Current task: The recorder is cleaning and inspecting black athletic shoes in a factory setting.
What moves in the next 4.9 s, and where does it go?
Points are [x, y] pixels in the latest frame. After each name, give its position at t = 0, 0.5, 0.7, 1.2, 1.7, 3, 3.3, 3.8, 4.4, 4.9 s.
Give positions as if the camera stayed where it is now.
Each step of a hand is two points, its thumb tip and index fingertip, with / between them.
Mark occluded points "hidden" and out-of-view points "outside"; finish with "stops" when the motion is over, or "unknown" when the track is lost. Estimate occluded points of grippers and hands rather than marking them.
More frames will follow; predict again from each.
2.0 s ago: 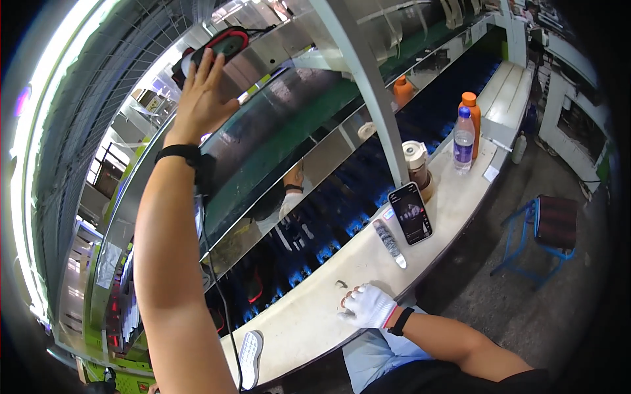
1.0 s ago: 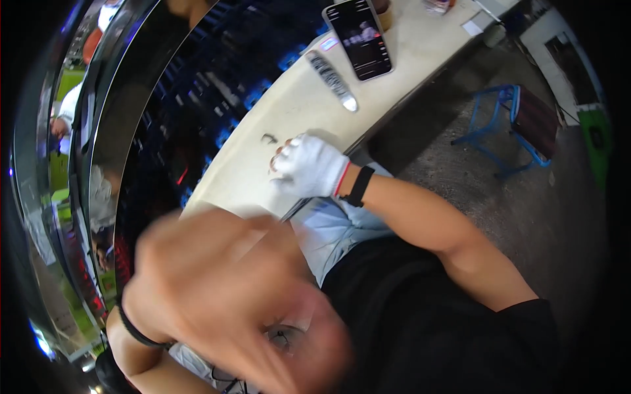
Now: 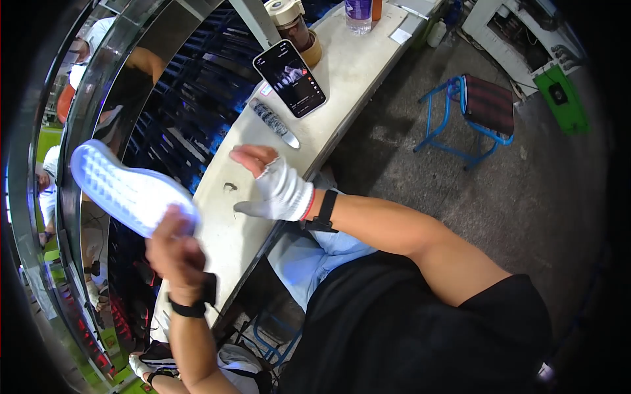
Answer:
white shoe sole: [133, 192] [230, 179] [233, 176] [231, 152] [251, 240] [250, 299] [226, 310] [238, 301] [247, 305] [287, 281]
black and red shoe upper: hidden hidden hidden [197, 246] [215, 249] [229, 268] [216, 280] [218, 285] [226, 290] [254, 253]
left hand: [192, 231]/[185, 232] [171, 175]/[153, 168] [169, 182]/[152, 175] [206, 233]/[168, 226] [225, 279]/[192, 277] [232, 324]/[215, 319] [248, 331]/[195, 285] [232, 327]/[201, 303] [243, 339]/[206, 308] [295, 273]/[265, 283]
right hand: [238, 203]/[230, 164] [256, 190]/[247, 181] [260, 184]/[252, 175] [256, 171]/[249, 154] [276, 249]/[258, 212] [256, 297]/[277, 272] [255, 299]/[253, 283] [268, 272]/[264, 253] [269, 277]/[248, 247] [296, 312]/[258, 253]

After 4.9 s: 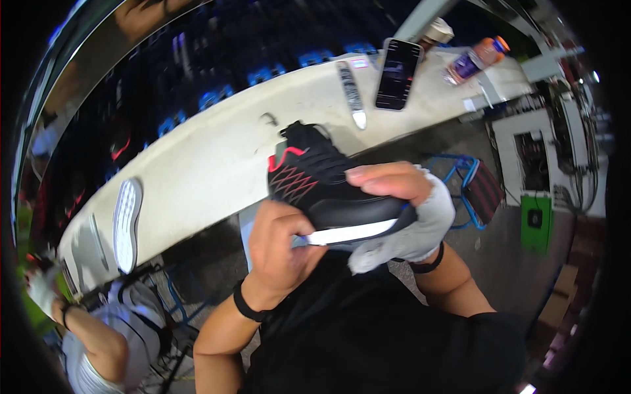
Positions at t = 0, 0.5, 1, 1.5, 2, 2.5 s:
white shoe sole: [350, 232] [331, 254] [234, 226] [275, 113] [303, 89] [368, 174]
black and red shoe upper: [325, 187] [314, 197] [182, 213] [225, 128] [272, 116] [342, 184]
left hand: [331, 231]/[309, 227] [304, 242]/[272, 222] [208, 249]/[176, 190] [238, 170]/[211, 91] [266, 146]/[239, 81] [303, 208]/[324, 145]
right hand: [350, 269]/[370, 186] [343, 274]/[355, 226] [291, 157]/[274, 133] [285, 91]/[279, 38] [302, 69]/[286, 31] [366, 185]/[352, 98]

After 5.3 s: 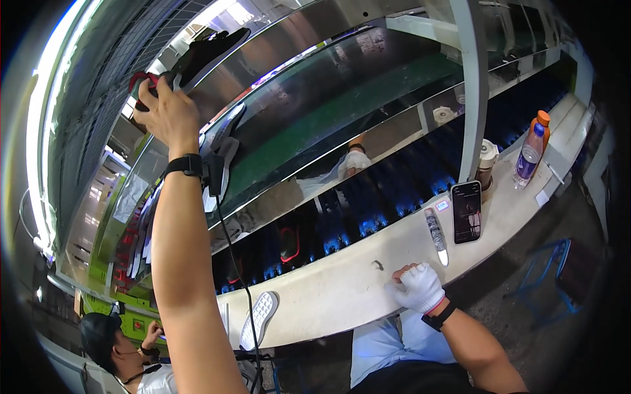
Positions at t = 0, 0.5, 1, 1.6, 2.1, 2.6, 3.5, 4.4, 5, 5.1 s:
black and red shoe upper: [148, 89] [153, 101] hidden hidden hidden hidden hidden hidden hidden hidden
white shoe sole: hidden hidden [215, 170] [363, 242] [386, 255] [389, 250] [376, 344] [363, 344] [331, 345] [330, 347]
black and red shoe upper: hidden hidden hidden hidden hidden [296, 266] [368, 311] [360, 316] [327, 323] [327, 326]
left hand: [178, 89]/[167, 76] [184, 95]/[176, 84] [203, 186]/[206, 192] [372, 304]/[374, 306] [328, 212]/[314, 198] [294, 267]/[285, 239] [350, 355]/[347, 343] [347, 350]/[327, 348] [320, 359]/[300, 325] [315, 360]/[296, 329]
right hand: [389, 286]/[398, 279] [387, 286]/[395, 277] [380, 285]/[391, 274] [392, 274]/[398, 249] [396, 279]/[393, 264] [397, 274]/[404, 259] [384, 352]/[395, 333] [367, 347]/[381, 328] [370, 341]/[375, 325] [366, 339]/[371, 323]

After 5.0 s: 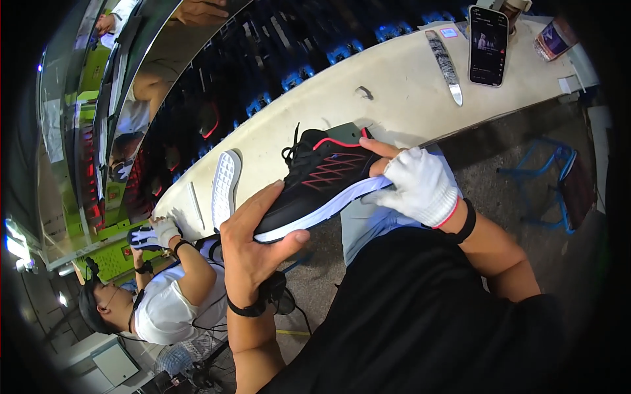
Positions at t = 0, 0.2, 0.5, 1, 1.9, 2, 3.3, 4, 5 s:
white shoe sole: [325, 210] [325, 212] [369, 234] [431, 221] [313, 157] [310, 151] [483, 143] [350, 227] [308, 209]
black and red shoe upper: [315, 177] [316, 182] [351, 184] [405, 170] [270, 165] [267, 164] [463, 147] [330, 184] [277, 184]
left hand: [314, 236]/[279, 187] [308, 238]/[275, 194] [352, 232]/[329, 201] [410, 218]/[391, 216] [309, 202]/[274, 125] [312, 199]/[280, 120] [430, 170]/[426, 111] [360, 276]/[311, 191] [285, 254]/[220, 224]
right hand: [374, 199]/[380, 176] [369, 197]/[375, 173] [394, 207]/[398, 150] [419, 247]/[441, 175] [313, 221]/[280, 87] [303, 215]/[264, 80] [491, 124]/[489, 107] [381, 190]/[394, 185] [388, 106]/[392, 105]

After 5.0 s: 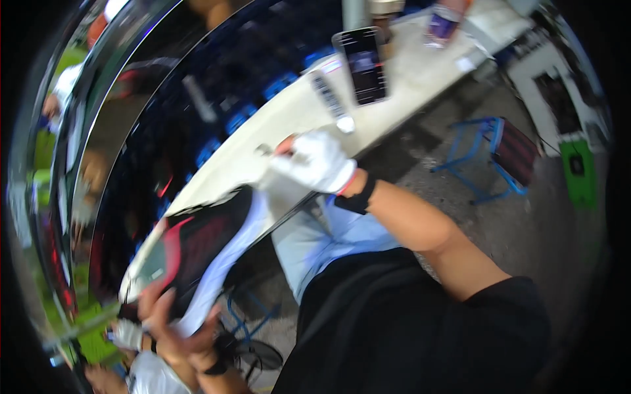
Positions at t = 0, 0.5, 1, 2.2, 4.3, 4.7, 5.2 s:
white shoe sole: hidden hidden hidden [263, 138] [289, 248] [292, 244] [273, 250]
right hand: [279, 157]/[284, 154] [273, 168]/[285, 160] [274, 164]/[286, 158] [282, 166]/[275, 151] [307, 255]/[310, 219] [309, 247]/[312, 216] [278, 246]/[302, 219]

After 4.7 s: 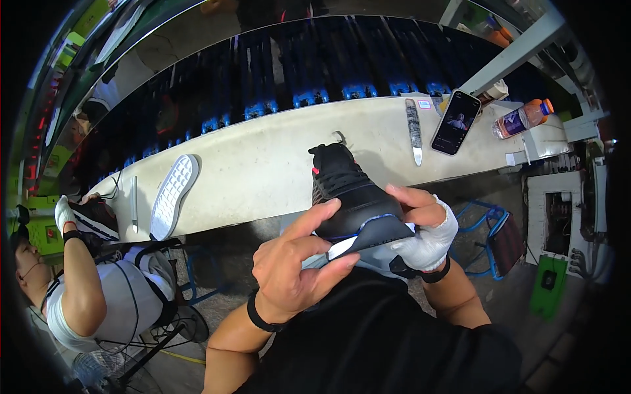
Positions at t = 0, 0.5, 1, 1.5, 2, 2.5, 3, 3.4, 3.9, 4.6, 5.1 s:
white shoe sole: [370, 236] [340, 234] [282, 253] [299, 254] [293, 239] [332, 253] [396, 243] [391, 237] [362, 265] [351, 243] [313, 135]
black and red shoe upper: [350, 192] [334, 191] [299, 207] [289, 223] [283, 215] [325, 215] [386, 205] [377, 199] [359, 209] [321, 223] [267, 149]
left hand: [358, 255]/[322, 242] [324, 247]/[286, 244] [246, 258]/[254, 231] [295, 283]/[273, 224] [266, 269]/[234, 210] [311, 272]/[285, 220] [374, 242]/[358, 235] [372, 242]/[348, 219] [347, 258]/[328, 249] [247, 232]/[237, 207] [273, 194]/[272, 118]
right hand: [376, 245]/[396, 219] [339, 233]/[375, 218] [294, 264]/[321, 243] [336, 240]/[339, 219] [320, 232]/[332, 220] [338, 254]/[364, 199] [387, 273]/[421, 202] [375, 269]/[416, 196] [362, 280]/[389, 225] [431, 176]/[400, 170] [281, 192]/[293, 76]

